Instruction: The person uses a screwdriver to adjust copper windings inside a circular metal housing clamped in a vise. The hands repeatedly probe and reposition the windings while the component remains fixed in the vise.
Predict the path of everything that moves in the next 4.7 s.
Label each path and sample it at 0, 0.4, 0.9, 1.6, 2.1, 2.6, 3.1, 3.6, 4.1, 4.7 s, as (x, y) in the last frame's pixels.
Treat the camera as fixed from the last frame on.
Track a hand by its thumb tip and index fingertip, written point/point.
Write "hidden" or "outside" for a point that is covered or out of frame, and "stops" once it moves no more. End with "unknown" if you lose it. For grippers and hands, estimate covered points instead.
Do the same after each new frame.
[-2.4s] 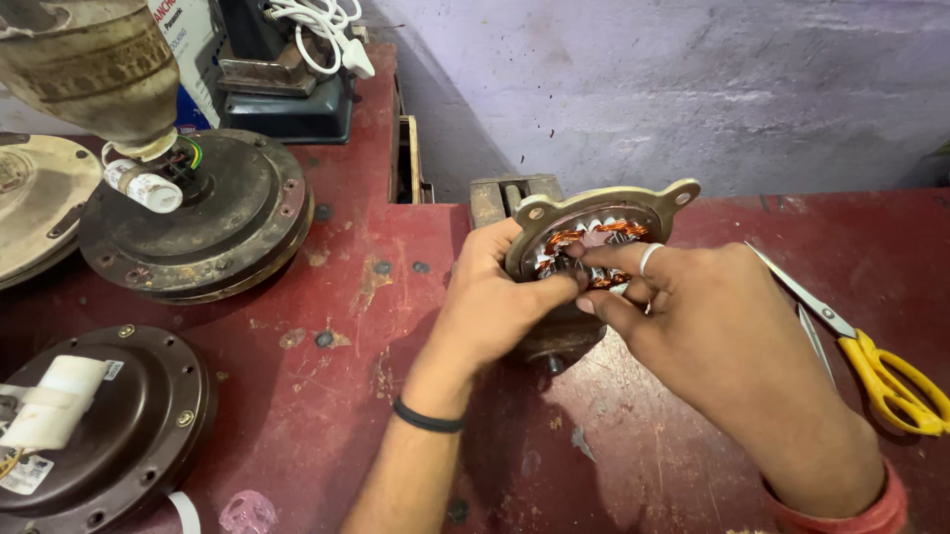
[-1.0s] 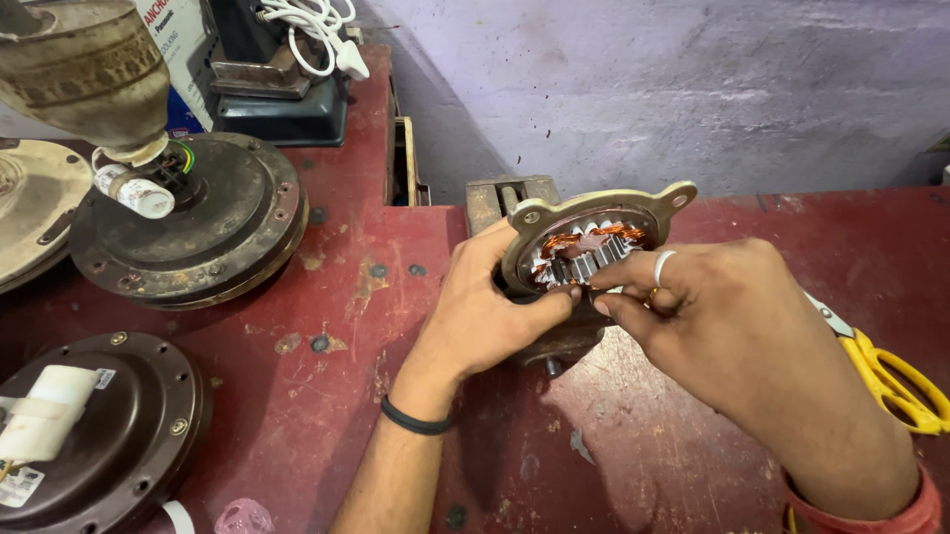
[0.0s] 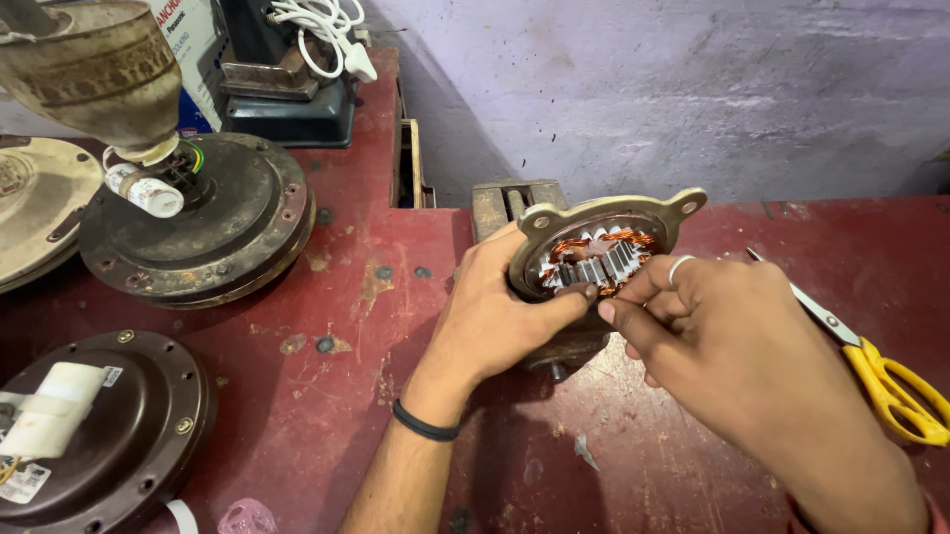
yellow-handled screwdriver: hidden hidden (684, 334) (684, 334) (684, 334) (684, 334) (684, 334) (684, 334) (676, 325) (869, 210)
left hand: (583, 293)/(576, 231) (582, 293)/(573, 230) (579, 293)/(572, 227) (588, 295)/(577, 234) (584, 293)/(577, 239) (582, 292)/(571, 235) (586, 296)/(577, 230) (585, 299)/(579, 235) (599, 312)/(583, 240) (595, 300)/(589, 234)
right hand: (622, 317)/(629, 320) (624, 309)/(631, 306) (633, 328)/(649, 332) (609, 294)/(614, 219) (604, 297)/(623, 206) (599, 302)/(601, 223) (610, 288)/(593, 220) (617, 306)/(605, 235) (687, 341)/(712, 341) (827, 237)/(834, 221)

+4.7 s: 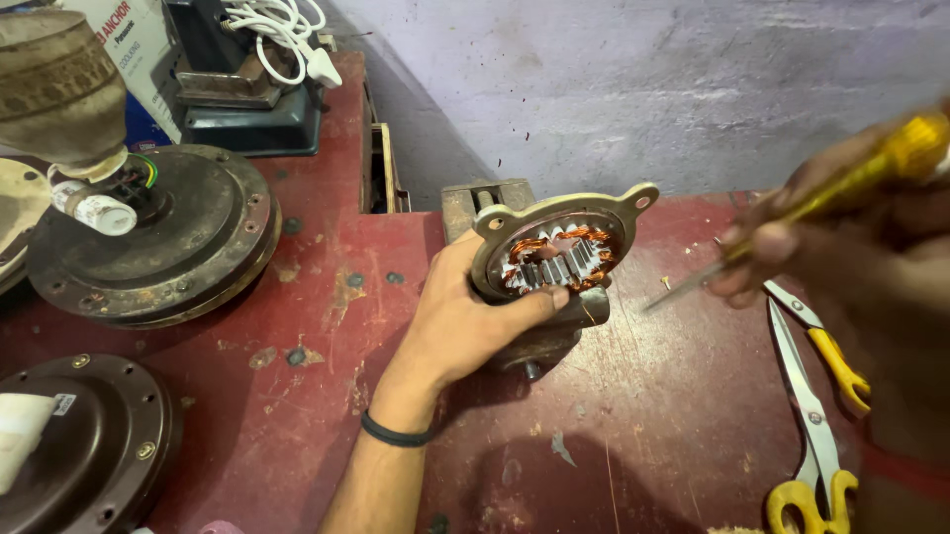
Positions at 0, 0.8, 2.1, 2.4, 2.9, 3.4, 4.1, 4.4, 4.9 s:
yellow-handled screwdriver: (816, 202) (743, 233) (718, 236) (715, 239) (723, 236) (735, 201) (635, 328) stops
left hand: (560, 301)/(552, 235) (559, 299)/(552, 242) (551, 295)/(552, 246) (551, 297)/(548, 243) (553, 299)/(552, 248) (549, 298)/(553, 254) (555, 305)/(545, 230) (557, 310)/(543, 235) (556, 299)/(547, 243)
right hand: (778, 229)/(785, 213) (655, 236)/(707, 213) (645, 241)/(697, 214) (642, 248)/(691, 220) (670, 244)/(716, 232) (694, 212)/(719, 191) (649, 266)/(673, 253) (613, 285)/(607, 178) (574, 296)/(576, 197)

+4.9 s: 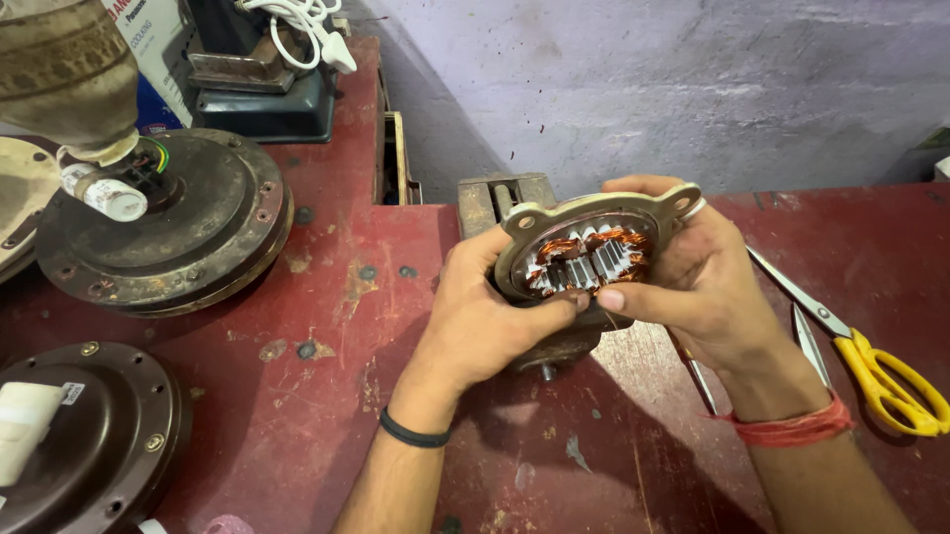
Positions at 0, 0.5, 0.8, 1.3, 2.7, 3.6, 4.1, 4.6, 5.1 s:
yellow-handled screwdriver: (681, 341) (681, 341) (681, 341) (681, 341) (681, 341) (681, 341) (690, 356) outside (729, 500)
left hand: (580, 300)/(571, 241) (579, 300)/(569, 270) (579, 317)/(567, 239) (574, 307)/(571, 249) (587, 302)/(581, 244) (576, 315)/(583, 261) (571, 316)/(581, 267) stops
right hand: (599, 298)/(604, 195) (599, 304)/(598, 224) (601, 304)/(600, 219) (602, 304)/(604, 222) (597, 309)/(605, 218) (648, 427)/(659, 396) (683, 353)/(682, 349) (712, 387)/(762, 391) (666, 370)/(699, 386)

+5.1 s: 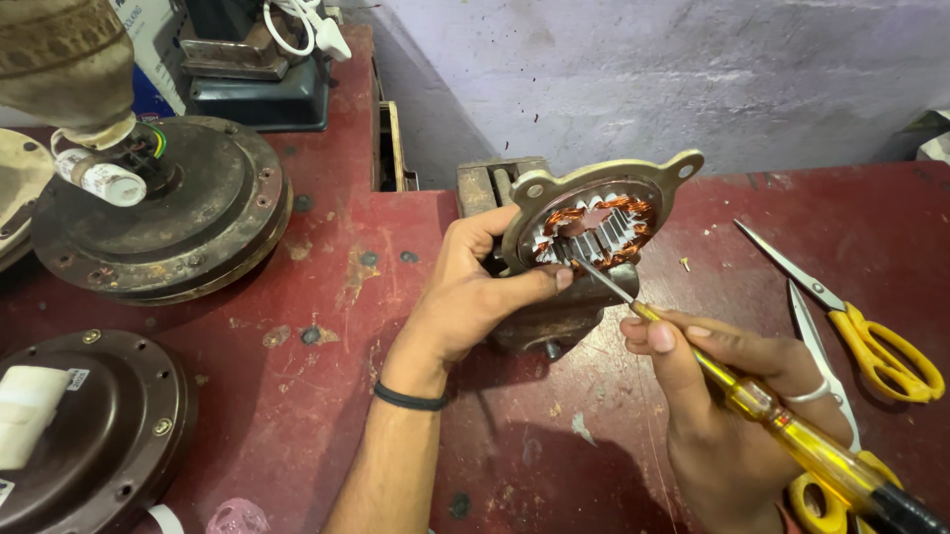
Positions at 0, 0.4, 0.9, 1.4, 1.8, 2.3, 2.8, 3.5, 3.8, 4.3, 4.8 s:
yellow-handled screwdriver: (738, 392) (729, 400) (706, 411) (692, 415) (694, 411) (691, 414) (687, 412) (671, 410) (665, 414) (672, 413) (872, 345)
left hand: (565, 278)/(574, 235) (565, 280)/(574, 233) (568, 277)/(573, 239) (564, 275)/(568, 234) (564, 278)/(571, 230) (567, 281)/(573, 229) (565, 280)/(573, 214) (565, 280)/(557, 244) (566, 278)/(560, 239) (573, 276)/(571, 243) (589, 273)/(584, 233)
right hand: (666, 331)/(699, 345) (668, 338)/(708, 354) (646, 344)/(667, 367) (633, 347)/(651, 357) (637, 345)/(665, 361) (640, 352)/(666, 382) (635, 342)/(652, 367) (616, 327)/(627, 347) (611, 330)/(630, 353) (615, 327)/(630, 353) (810, 318)/(824, 306)

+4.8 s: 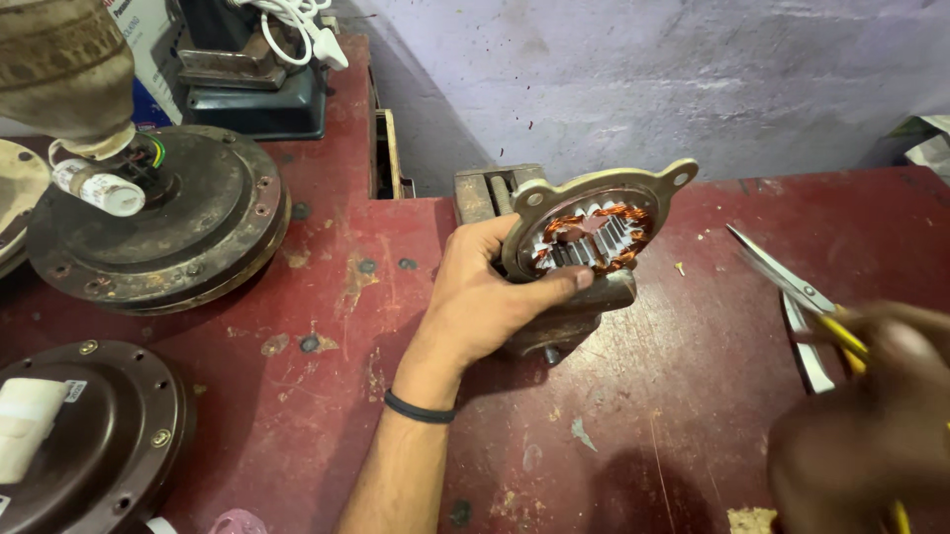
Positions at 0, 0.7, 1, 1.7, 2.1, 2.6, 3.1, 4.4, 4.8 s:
yellow-handled screwdriver: (858, 349) (662, 361) stops
left hand: (586, 280)/(580, 242) (597, 286)/(584, 232) (587, 280)/(578, 217) (589, 281)/(567, 218) (576, 278)/(568, 225) (568, 283)/(556, 221) (572, 281)/(565, 227) (573, 283)/(568, 233) (572, 282)/(574, 231)
right hand: (799, 323)/(812, 311) (681, 270)/(686, 210) (597, 277)/(603, 168) (597, 276)/(609, 192) (596, 275)/(601, 191) (587, 276)/(600, 194) (589, 281)/(603, 197) (626, 306)/(619, 299) (647, 309)/(644, 307)

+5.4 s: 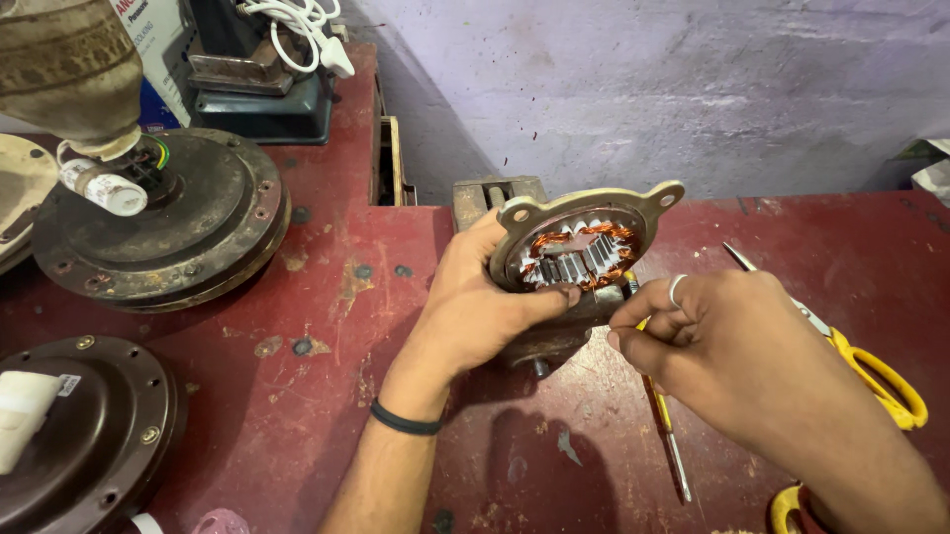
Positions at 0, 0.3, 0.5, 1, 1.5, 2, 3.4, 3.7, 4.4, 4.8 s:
yellow-handled screwdriver: (656, 389) (656, 389) (656, 389) (656, 389) (653, 388) (736, 108) (558, 134) (546, 145) (535, 167) (534, 167)
left hand: (574, 298)/(570, 239) (573, 295)/(566, 242) (586, 297)/(572, 238) (591, 293)/(573, 235) (590, 296)/(570, 238) (590, 295)/(574, 244) (585, 291)/(564, 249) (580, 289)/(560, 244) (578, 291)/(557, 254) (580, 289)/(565, 239)
right hand: (632, 342)/(632, 339) (642, 344)/(645, 343) (643, 364)/(650, 368) (650, 376)/(662, 368) (634, 382)/(667, 379) (727, 109)/(729, 105) (552, 165)/(560, 107) (547, 174)/(548, 123) (553, 190)/(527, 153) (545, 198)/(525, 147)

